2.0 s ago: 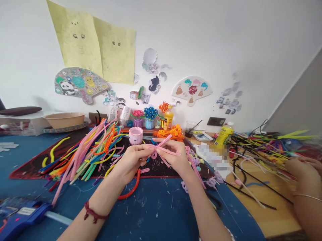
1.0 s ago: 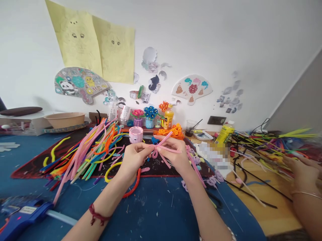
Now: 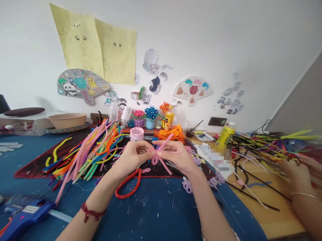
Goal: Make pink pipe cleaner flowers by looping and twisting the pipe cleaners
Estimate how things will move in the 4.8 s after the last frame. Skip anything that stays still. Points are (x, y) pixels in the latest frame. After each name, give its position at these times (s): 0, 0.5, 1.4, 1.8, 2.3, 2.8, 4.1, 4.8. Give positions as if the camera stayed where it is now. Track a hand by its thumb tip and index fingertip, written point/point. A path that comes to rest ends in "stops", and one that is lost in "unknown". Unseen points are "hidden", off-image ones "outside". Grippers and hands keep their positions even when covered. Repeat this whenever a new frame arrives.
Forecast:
pink pipe cleaner flower: (157, 153) (160, 152) (158, 149) (161, 147) (161, 148) (157, 147) stops
left hand: (161, 154)/(156, 156) (157, 155)/(157, 162) (159, 148)/(157, 153) (162, 149)/(159, 149) (157, 146)/(156, 147) (156, 150)/(156, 152) (154, 145)/(155, 150) (165, 158)/(163, 155)
right hand: (156, 154)/(152, 144) (158, 154)/(155, 144) (159, 150)/(153, 148) (161, 148)/(158, 137) (160, 150)/(158, 138) (153, 155)/(149, 137) (156, 147)/(155, 152) (157, 144)/(157, 148)

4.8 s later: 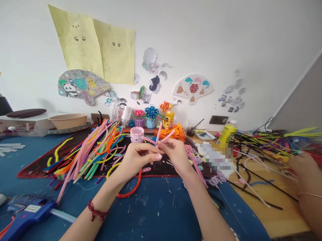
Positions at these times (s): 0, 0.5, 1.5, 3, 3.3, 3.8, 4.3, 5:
pink pipe cleaner flower: (157, 145) (162, 141) (159, 141) (161, 141) (161, 141) (159, 144) (159, 145) (159, 141)
left hand: (164, 157)/(163, 155) (163, 150)/(161, 155) (159, 147)/(154, 148) (158, 146)/(156, 147) (160, 147)/(158, 151) (158, 147)/(156, 156) (159, 147)/(156, 155) (156, 142)/(153, 149)
right hand: (156, 143)/(157, 147) (163, 137)/(162, 143) (158, 142)/(157, 142) (159, 141)/(160, 146) (159, 141)/(159, 144) (160, 142)/(157, 149) (160, 142)/(158, 151) (158, 141)/(158, 146)

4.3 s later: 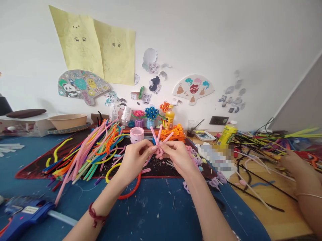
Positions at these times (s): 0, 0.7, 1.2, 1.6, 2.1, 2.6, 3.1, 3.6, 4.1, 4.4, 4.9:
left hand: (158, 147)/(155, 156) (156, 142)/(153, 150) (159, 145)/(158, 147) (154, 149)/(156, 151) (156, 148)/(155, 148) (156, 145)/(155, 146) (155, 154)/(159, 156) (157, 159)/(156, 165) (154, 144)/(153, 144) (154, 146)/(155, 142) (157, 147)/(154, 147)
right hand: (160, 143)/(157, 152) (158, 142)/(158, 146) (157, 142)/(155, 145) (156, 144)/(157, 151) (156, 142)/(157, 146) (157, 144)/(154, 147) (156, 144)/(158, 151) (156, 147)/(161, 155) (156, 144)/(156, 147) (156, 143)/(156, 142) (156, 143)/(156, 146)

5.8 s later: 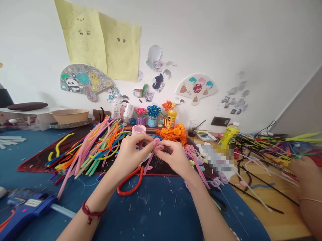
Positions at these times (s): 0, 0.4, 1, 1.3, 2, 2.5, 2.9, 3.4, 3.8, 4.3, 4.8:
pink pipe cleaner flower: (155, 145) (153, 155) (163, 140) (165, 139) (158, 149) (156, 149) (156, 148) (162, 141) (159, 141) (160, 144) (161, 139)
left hand: (157, 142)/(156, 146) (156, 149)/(154, 154) (141, 132)/(143, 128) (149, 141)/(147, 133) (160, 154)/(156, 157) (154, 152)/(148, 160) (153, 152)/(148, 158) (154, 141)/(150, 141) (160, 143)/(160, 146) (158, 149)/(161, 152) (160, 140)/(159, 148)
right hand: (152, 150)/(151, 149) (151, 161)/(153, 164) (163, 141)/(164, 144) (165, 139)/(165, 142) (158, 149)/(157, 150) (158, 147)/(157, 154) (158, 145)/(158, 153) (161, 140)/(161, 143) (158, 142)/(158, 144) (159, 141)/(160, 147) (160, 140)/(161, 142)

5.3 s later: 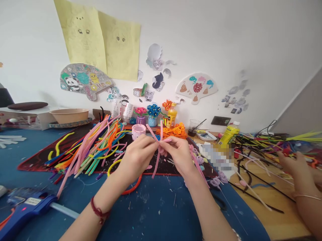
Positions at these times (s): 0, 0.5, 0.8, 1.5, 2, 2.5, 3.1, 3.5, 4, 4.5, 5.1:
pink pipe cleaner flower: (160, 143) (163, 149) (160, 151) (154, 143) (157, 143) (161, 146) (161, 141) (157, 142) (156, 142) (154, 139) (158, 141)
left hand: (157, 148)/(160, 151) (157, 152)/(161, 151) (160, 148)/(160, 141) (151, 139)/(147, 140) (155, 143)/(154, 148) (156, 145)/(155, 148) (149, 141)/(153, 139) (157, 140)/(155, 143) (159, 144)/(157, 144) (155, 137)/(152, 143) (159, 143)/(158, 145)
right hand: (159, 141)/(160, 147) (161, 145)/(163, 151) (156, 153)/(157, 153) (154, 146)/(152, 147) (156, 145)/(157, 148) (160, 143)/(163, 152) (162, 140)/(162, 146) (158, 143)/(158, 145) (157, 144)/(158, 149) (160, 141)/(162, 142) (159, 143)/(158, 148)

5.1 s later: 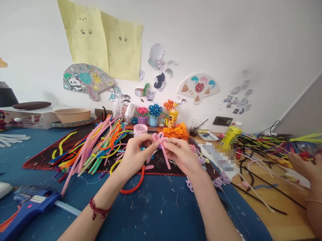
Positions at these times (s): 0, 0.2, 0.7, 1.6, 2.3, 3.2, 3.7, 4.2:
pink pipe cleaner flower: (160, 141) (161, 141) (161, 143) (166, 140) (167, 144) (167, 142) (167, 144) (164, 144)
left hand: (162, 143)/(161, 145) (160, 143)/(160, 144) (163, 145)/(160, 149) (163, 146)/(166, 147) (160, 146)/(163, 148) (164, 146)/(167, 145) (169, 155)/(167, 156) (165, 146)/(160, 155)
right hand: (162, 143)/(161, 148) (163, 144)/(162, 148) (160, 144)/(159, 145) (169, 137)/(167, 139) (165, 143)/(167, 147) (168, 139)/(165, 142) (167, 141)/(167, 145) (165, 141)/(164, 145)

